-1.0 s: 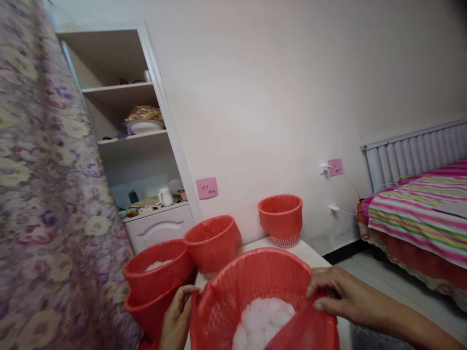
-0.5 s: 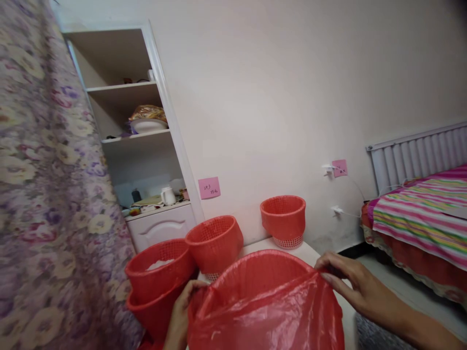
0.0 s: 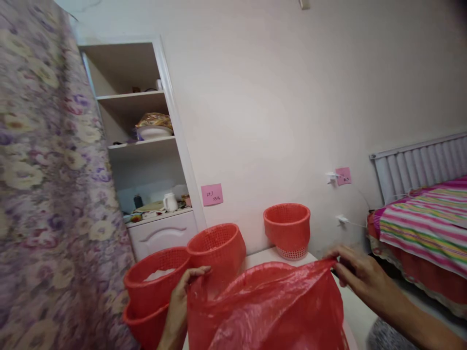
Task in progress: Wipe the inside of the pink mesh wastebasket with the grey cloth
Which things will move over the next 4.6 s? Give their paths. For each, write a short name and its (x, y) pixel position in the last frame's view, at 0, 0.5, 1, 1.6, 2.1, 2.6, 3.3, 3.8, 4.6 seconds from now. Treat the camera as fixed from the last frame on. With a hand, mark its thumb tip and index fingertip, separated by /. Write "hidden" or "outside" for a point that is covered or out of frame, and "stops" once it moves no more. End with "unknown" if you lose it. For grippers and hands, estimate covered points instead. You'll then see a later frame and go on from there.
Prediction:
red plastic bin bag: (269, 313) (267, 303) (265, 294) (269, 286) (260, 300) (263, 310) (256, 308) (260, 291) (256, 293)
left hand: (206, 278)/(203, 275) (179, 269)/(176, 265) (206, 253)/(203, 260) (205, 256)/(204, 252) (177, 251)/(181, 247) (236, 321)/(235, 337) (193, 319)/(203, 266) unknown
right hand: (331, 261)/(325, 264) (352, 272)/(344, 276) (303, 234)/(304, 241) (292, 225)/(295, 228) (323, 224)/(315, 230) (325, 233)/(319, 222) (321, 280)/(293, 243) (301, 206)/(288, 217) (291, 210)/(291, 209)

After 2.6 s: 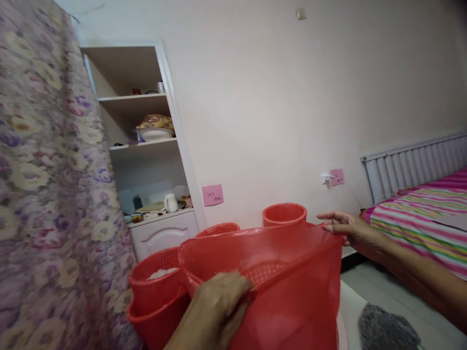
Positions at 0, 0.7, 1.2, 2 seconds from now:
red plastic bin bag: (271, 290) (265, 290) (266, 278) (264, 277)
left hand: (251, 296)/(250, 310) (213, 299)/(214, 258) unknown
right hand: (322, 226)/(317, 217) (319, 265)/(294, 236) (302, 203)/(289, 214) (292, 206)/(292, 206)

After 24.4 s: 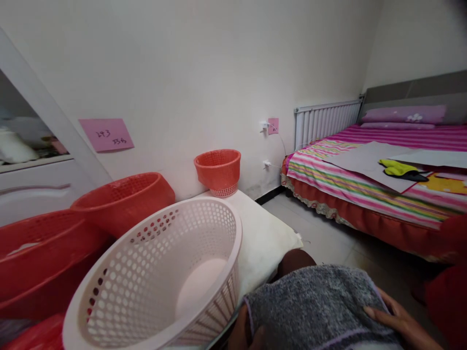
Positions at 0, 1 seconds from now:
grey cloth: (317, 308) (303, 287)
left hand: (259, 324)/(251, 300) (308, 325)/(305, 291)
right hand: (368, 301)/(355, 283) (309, 304)/(302, 279)

